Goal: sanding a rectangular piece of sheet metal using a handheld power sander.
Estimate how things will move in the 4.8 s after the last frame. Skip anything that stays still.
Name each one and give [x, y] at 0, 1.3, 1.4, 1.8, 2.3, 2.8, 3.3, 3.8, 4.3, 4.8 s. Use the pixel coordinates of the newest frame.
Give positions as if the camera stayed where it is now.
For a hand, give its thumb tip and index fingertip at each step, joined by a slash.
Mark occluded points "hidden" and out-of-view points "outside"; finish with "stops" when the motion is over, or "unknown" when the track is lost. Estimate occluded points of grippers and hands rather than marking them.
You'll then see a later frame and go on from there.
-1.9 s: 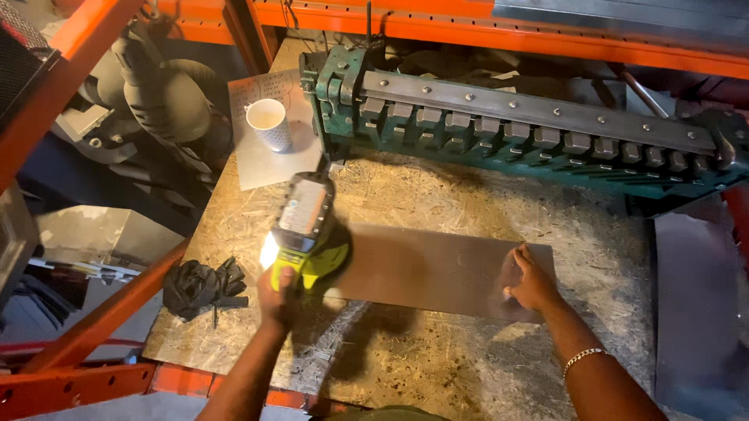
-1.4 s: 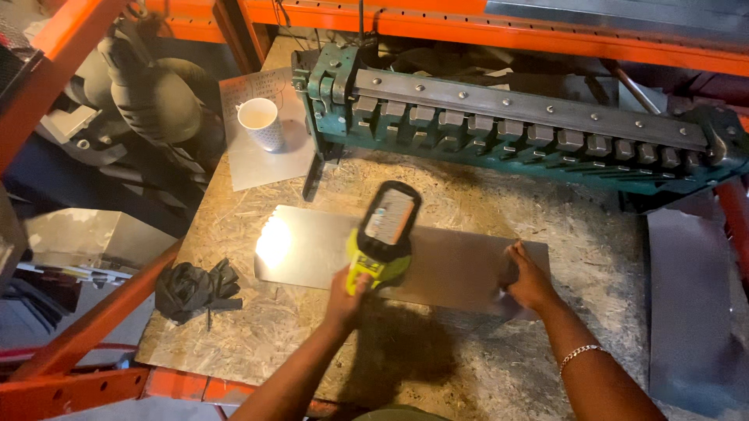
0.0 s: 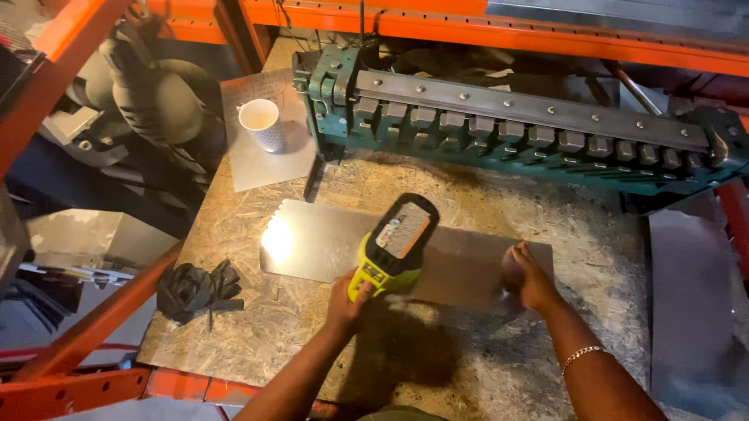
yellow-green and black cordless power sander: [394, 248] [282, 239] [282, 238] [288, 225] [315, 226] [297, 222] [320, 251] [355, 218] [301, 235] [321, 253]
left hand: [375, 282]/[371, 286] [262, 278]/[266, 292] [265, 274]/[269, 289] [284, 255]/[289, 271] [310, 259]/[314, 273] [288, 256]/[294, 270] [325, 292]/[325, 302] [343, 250]/[342, 262] [292, 271]/[296, 286] [312, 294]/[316, 312]
right hand: [504, 284]/[513, 251] [499, 292]/[513, 247] [500, 292]/[512, 247] [499, 291]/[513, 246] [500, 296]/[512, 249] [501, 296]/[515, 249] [501, 300]/[512, 252] [501, 297]/[513, 252] [497, 299]/[511, 251] [492, 297]/[507, 252]

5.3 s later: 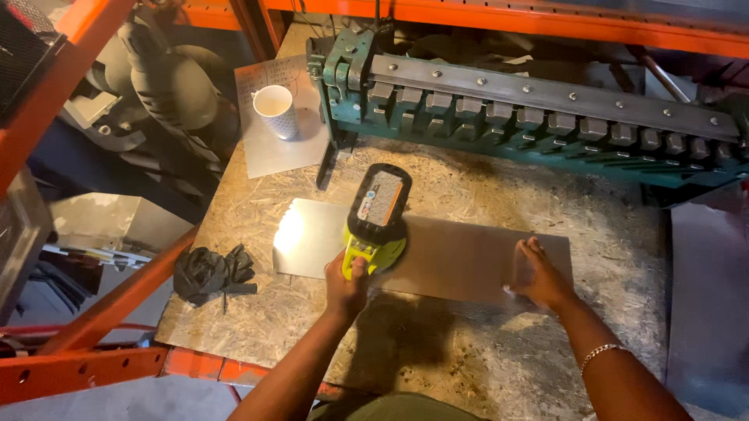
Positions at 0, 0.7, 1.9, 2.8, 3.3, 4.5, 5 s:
yellow-green and black cordless power sander: [376, 222] [308, 221] [383, 222] [308, 236] [339, 244] [295, 219] [299, 244]
left hand: [364, 257]/[363, 269] [299, 257]/[306, 272] [369, 256]/[372, 265] [293, 276]/[305, 289] [326, 286]/[343, 294] [285, 254]/[295, 265] [291, 287]/[301, 301]

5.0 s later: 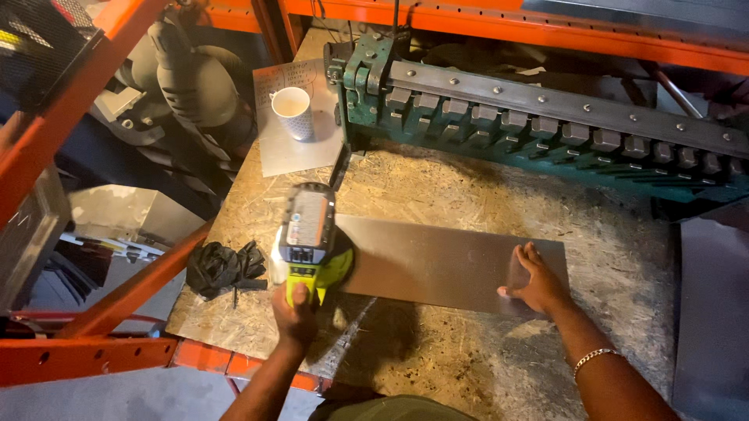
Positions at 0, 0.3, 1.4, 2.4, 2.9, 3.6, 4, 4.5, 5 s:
yellow-green and black cordless power sander: [311, 242] [347, 246] [373, 215] [401, 215] [358, 214] [384, 245] [418, 217] [370, 217] [343, 240]
left hand: [303, 284]/[311, 299] [354, 288]/[349, 293] [355, 247]/[358, 264] [383, 246]/[384, 262] [342, 247]/[352, 259] [373, 284]/[376, 298] [406, 250]/[404, 266] [355, 248]/[363, 261] [336, 274]/[348, 287]
right hand: [501, 292]/[518, 246] [503, 291]/[518, 246] [498, 294]/[519, 250] [512, 289]/[527, 246] [516, 292]/[533, 245] [522, 292]/[536, 243] stops

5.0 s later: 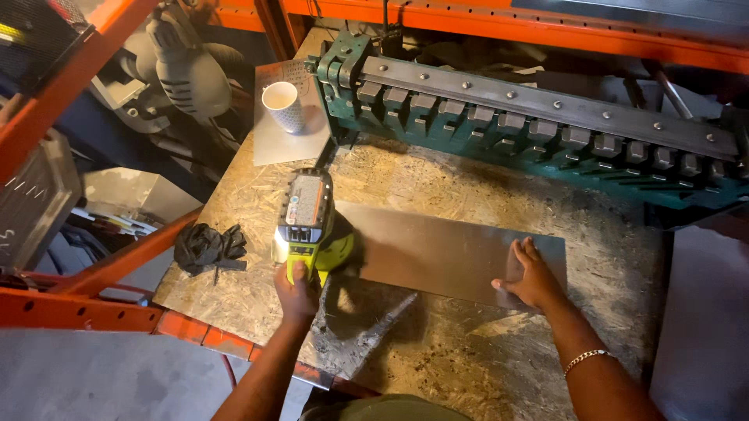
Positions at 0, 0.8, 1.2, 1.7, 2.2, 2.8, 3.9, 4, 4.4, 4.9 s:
yellow-green and black cordless power sander: [310, 226] [410, 228] [436, 216] [415, 211] [351, 206] [285, 195] [418, 211] [431, 212] [471, 224] [454, 217]
left hand: [299, 256]/[313, 271] [399, 261]/[402, 269] [420, 244]/[422, 255] [396, 239]/[397, 253] [333, 235]/[339, 247] [275, 224]/[285, 235] [409, 243]/[410, 253] [422, 243]/[421, 253] [450, 252]/[451, 260] [436, 243]/[433, 256]

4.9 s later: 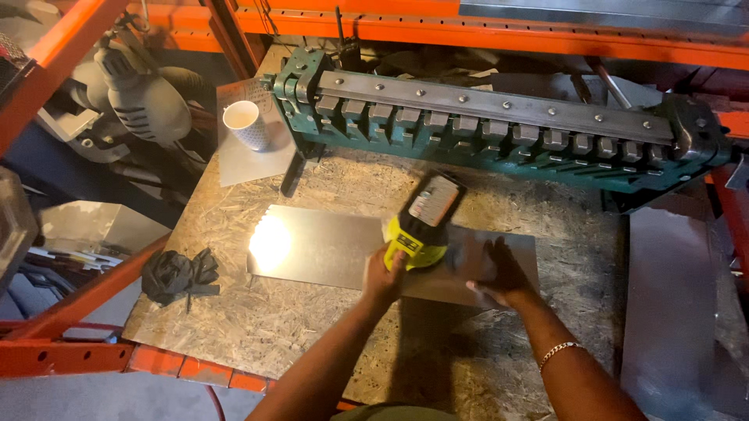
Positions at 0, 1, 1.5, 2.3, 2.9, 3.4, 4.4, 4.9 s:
yellow-green and black cordless power sander: [423, 222] [257, 221] [286, 218] [397, 215] [462, 226] [420, 221] [305, 215] [338, 218]
left hand: [407, 249]/[407, 262] [247, 251]/[262, 262] [278, 251]/[285, 257] [384, 246]/[385, 257] [441, 252]/[440, 263] [400, 247]/[401, 261] [282, 246]/[294, 258] [321, 248]/[329, 261]

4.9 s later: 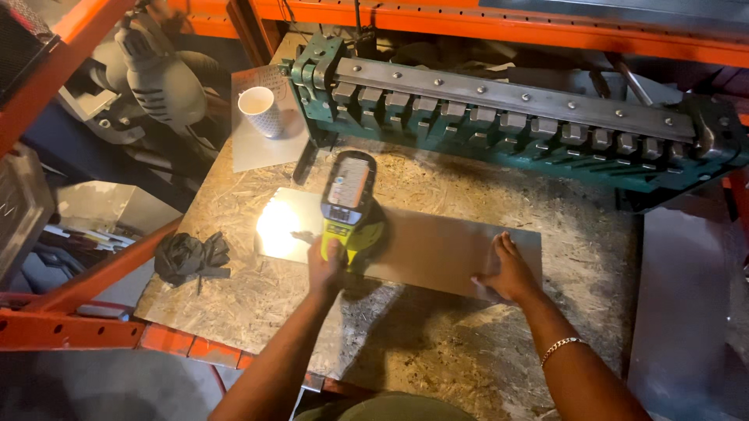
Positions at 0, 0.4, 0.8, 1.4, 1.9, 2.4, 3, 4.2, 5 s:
yellow-green and black cordless power sander: [350, 208] [406, 215] [453, 227] [430, 214] [323, 203] [266, 210] [348, 222] [451, 223] [321, 190]
left hand: [332, 238]/[340, 251] [388, 244]/[390, 255] [432, 252]/[431, 265] [409, 240]/[409, 248] [304, 235]/[312, 243] [257, 243]/[268, 255] [327, 252]/[334, 265] [431, 247]/[430, 257] [299, 215]/[307, 226]
right hand: [474, 282]/[497, 238] [477, 280]/[498, 237] [481, 282]/[493, 242] [484, 288]/[500, 237] [477, 286]/[499, 238] [475, 286]/[495, 238] [471, 284]/[495, 239] [480, 288]/[495, 236] [493, 294]/[508, 242]

